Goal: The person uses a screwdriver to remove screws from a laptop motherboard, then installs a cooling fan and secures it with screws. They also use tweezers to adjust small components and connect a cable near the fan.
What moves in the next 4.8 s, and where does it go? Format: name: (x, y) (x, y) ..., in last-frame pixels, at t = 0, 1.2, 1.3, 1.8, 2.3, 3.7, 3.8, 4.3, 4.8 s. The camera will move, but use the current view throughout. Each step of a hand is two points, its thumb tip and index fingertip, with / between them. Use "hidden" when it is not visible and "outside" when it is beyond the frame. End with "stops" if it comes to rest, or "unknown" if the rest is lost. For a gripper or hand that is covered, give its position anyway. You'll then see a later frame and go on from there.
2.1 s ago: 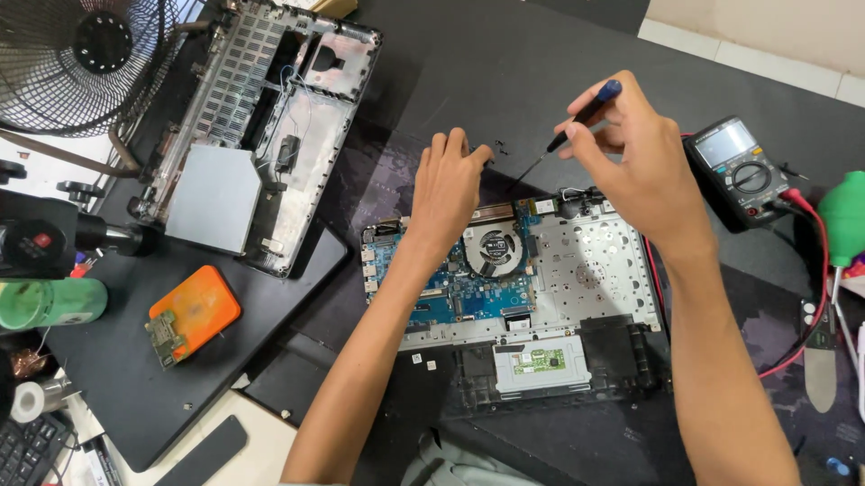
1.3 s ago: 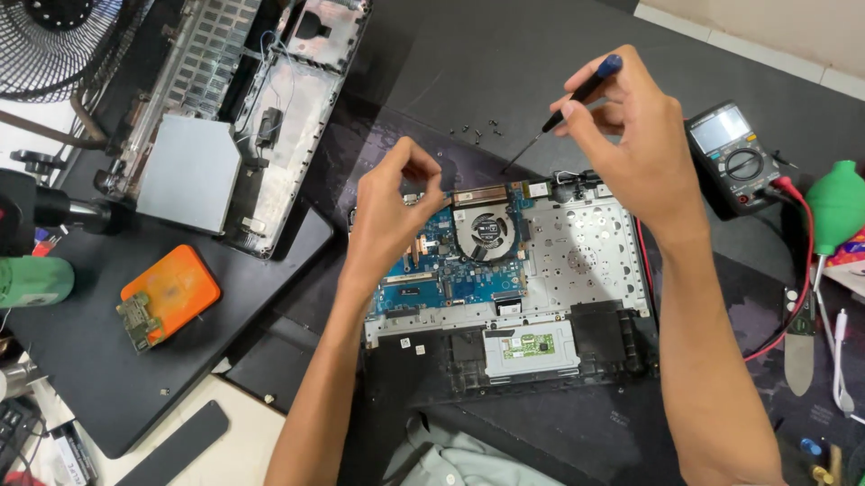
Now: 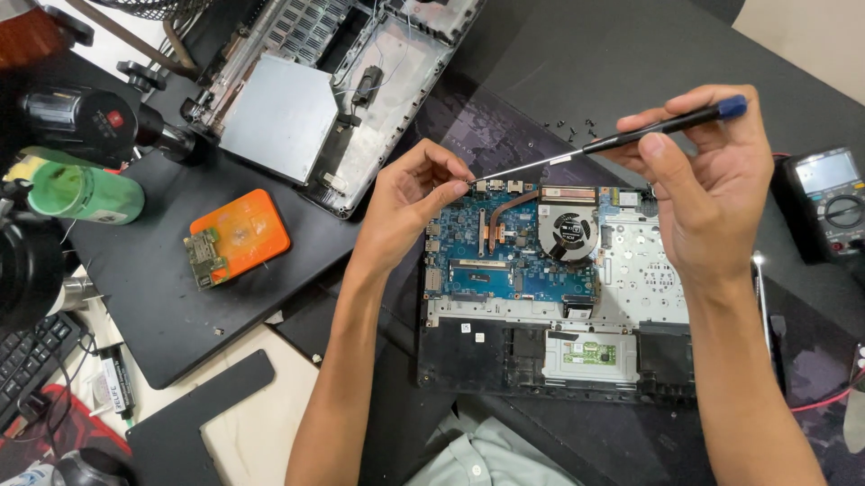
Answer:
black screwdriver with blue cap: (615, 140) (648, 132) (647, 134) (573, 152) (461, 155) (440, 160) (450, 168) stops
tiny black screw: (472, 182) (532, 181) (532, 184) (479, 208) hidden hidden hidden hidden hidden
left hand: (469, 188)/(461, 175) (424, 196)/(424, 179) (425, 228)/(425, 213) (427, 279)/(431, 249) (420, 279)/(422, 252) stops
right hand: (652, 139)/(680, 105) (687, 144)/(768, 94) (683, 131)/(711, 109) (610, 158)/(720, 109) (467, 156)/(503, 120) (446, 152)/(466, 124) (450, 151)/(481, 127) (450, 155)/(485, 138) (457, 153)/(487, 138)

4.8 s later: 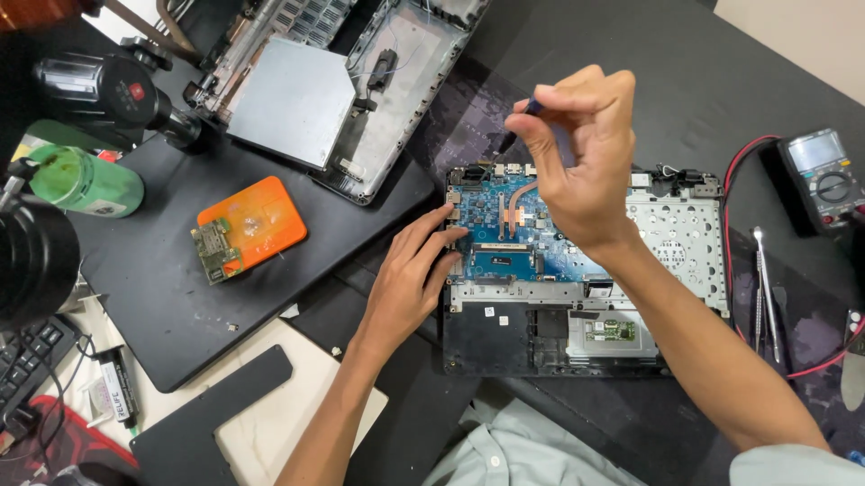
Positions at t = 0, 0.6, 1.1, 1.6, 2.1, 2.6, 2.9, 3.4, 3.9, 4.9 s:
black screwdriver with blue cap: (514, 134) (534, 122) (840, 134) (789, 270) (792, 326) outside (850, 316) stops
open laptop chassis with blue motherboard and fan: (587, 270) (587, 270) (587, 270) (602, 286) (603, 285) (611, 280) (604, 284) stops
metal tweezers: (757, 319) (757, 319) (757, 319) (757, 319) (757, 319) (757, 319) (757, 319) (804, 325) (744, 346) (634, 333)
left hand: (456, 258)/(460, 233) (460, 254)/(466, 230) (483, 243)/(479, 206) (496, 255)/(493, 210) (481, 283)/(487, 237) (556, 307)/(568, 270) (577, 316)/(588, 288) (599, 322)/(614, 292) (606, 334)/(614, 327) (581, 360)/(616, 331)
right hand: (519, 118)/(554, 101) (542, 119)/(589, 75) (830, 143)/(847, 141) (782, 251)/(790, 230) (780, 306)/(769, 298) (860, 298)/outside (840, 322)/outside (825, 344)/(846, 319) (768, 359)/(764, 340) (641, 334)/(635, 307)

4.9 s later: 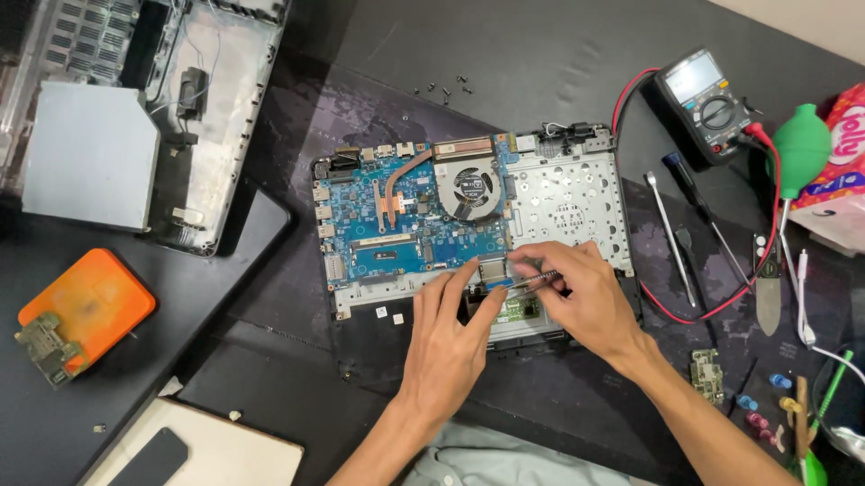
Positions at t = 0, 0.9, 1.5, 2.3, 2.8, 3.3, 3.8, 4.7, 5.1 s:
metal tweezers: (538, 278) (564, 262) (558, 256) (550, 263) (549, 265) (550, 259) (612, 262) (574, 260) (570, 266)
left hand: (478, 325)/(501, 289) (484, 295)/(491, 257) (484, 291)/(491, 256) (486, 306)/(495, 264) (482, 310)/(494, 264) (483, 314)/(496, 267) (487, 316)/(493, 268) (494, 316)/(497, 268) (493, 313)/(495, 266)
right hand: (531, 283)/(518, 257) (589, 274)/(562, 253) (590, 275)/(553, 252) (582, 282)/(545, 258) (573, 278)/(545, 258) (586, 278)/(543, 251) (608, 270)/(596, 236) (552, 263)/(556, 248) (546, 266)/(548, 255)

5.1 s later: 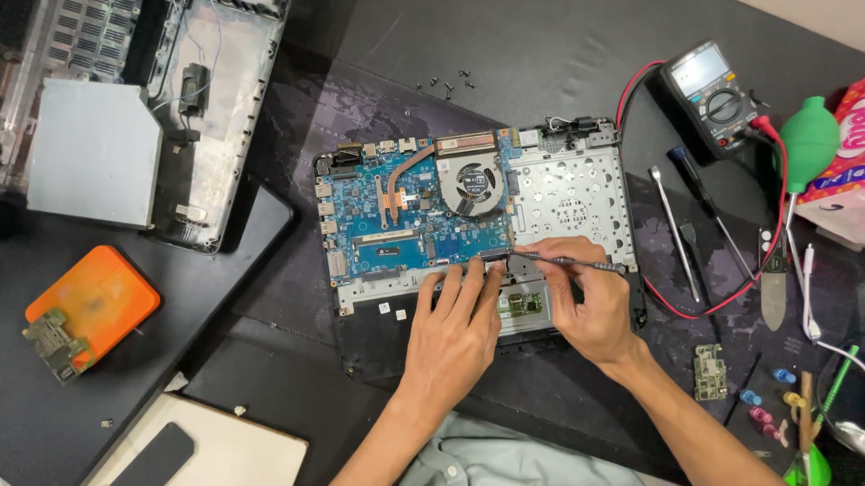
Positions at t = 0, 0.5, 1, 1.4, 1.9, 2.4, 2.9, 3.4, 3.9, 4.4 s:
black screwdriver with blue cap: (711, 211) (711, 211) (711, 211) (711, 211) (711, 211) (711, 211) (711, 211) (711, 211) (709, 202) (786, 113)
metal tweezers: (569, 261) (585, 230) (572, 249) (567, 244) (565, 246) (577, 231) (644, 189) (663, 160) (614, 202) (614, 202)
left hand: (491, 309)/(493, 262) (489, 310)/(493, 263) (488, 310)/(492, 261) (478, 297)/(487, 252) (462, 288)/(472, 256) (465, 282)/(478, 251) (478, 275)/(497, 228) (474, 275)/(508, 221) (473, 279)/(507, 223) (465, 277)/(490, 245)
right hand: (544, 262)/(547, 251) (549, 248)/(563, 224) (539, 257)/(551, 243) (544, 253)/(548, 240) (541, 253)/(543, 243) (547, 245)/(553, 230) (622, 191)/(636, 182) (680, 189)/(695, 150) (697, 190)/(710, 167) (765, 129)/(794, 115)

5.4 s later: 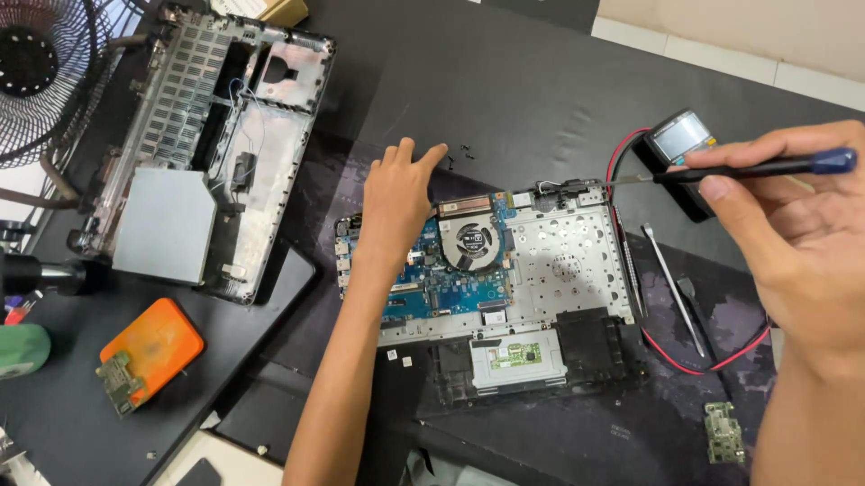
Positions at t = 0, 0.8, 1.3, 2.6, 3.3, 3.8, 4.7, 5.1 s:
black screwdriver with blue cap: (703, 174) (686, 190) (687, 178) (717, 210) (681, 249) (675, 254) stops
open laptop chassis with blue motherboard and fan: (489, 302) (489, 302) (489, 302) (489, 302) (489, 302) (476, 299) (478, 352) (463, 387)
left hand: (421, 188)/(440, 145) (417, 188)/(429, 150) (394, 189)/(426, 147) (464, 213)/(436, 146) (478, 222)/(464, 195) (487, 235)/(456, 203) (428, 338)/(391, 298) (404, 401)/(377, 359)
right hand: (715, 178)/(754, 156) (697, 189)/(717, 160) (696, 174)/(728, 145) (702, 172)/(703, 149) (646, 215)/(655, 189) (636, 223)/(638, 202) (562, 231)/(551, 204) (505, 243)/(492, 223)

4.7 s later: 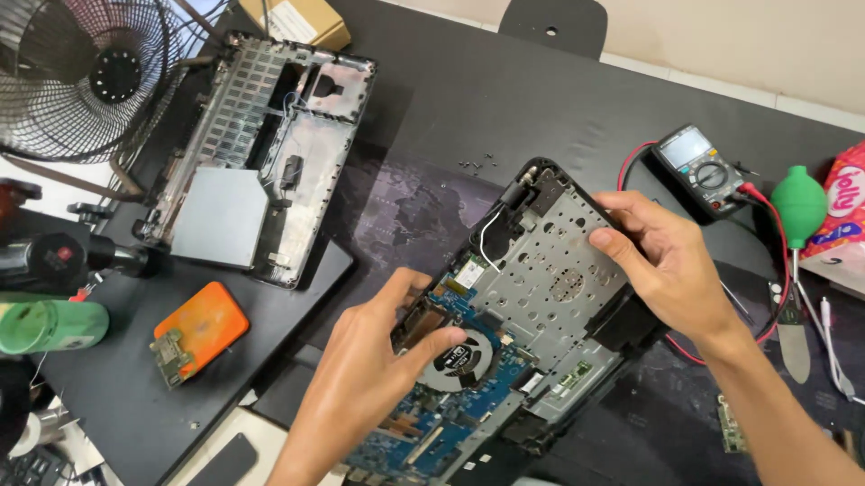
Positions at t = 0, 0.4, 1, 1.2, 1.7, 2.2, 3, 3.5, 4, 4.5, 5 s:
open laptop chassis with blue motherboard and fan: (507, 348) (483, 389) (483, 407) (496, 414) (488, 413) (481, 408) (487, 409) (487, 413) (478, 420) (490, 430) (490, 431)
thin white cable: (482, 240) (482, 240) (482, 240) (482, 240) (482, 240) (385, 315) (427, 325) (415, 340) (416, 340) (412, 350) (414, 339)
left hand: (463, 330)/(427, 290) (438, 390)/(411, 349) (419, 392)/(404, 367) (432, 397)/(414, 378) (420, 365)/(393, 322) (393, 314)/(391, 309) (415, 329)/(410, 324) (388, 336)/(390, 335) (404, 322)/(420, 311) (408, 329)/(419, 326) (405, 334)/(422, 323)
right hand: (596, 234)/(586, 207) (537, 243)/(525, 223) (486, 264)/(478, 238) (463, 283)/(464, 252) (442, 274)/(445, 260) (437, 281)/(437, 259) (437, 288)/(438, 261) (436, 291)/(436, 261) (426, 305)/(424, 267) (411, 402)/(413, 358) (432, 364)/(423, 345)

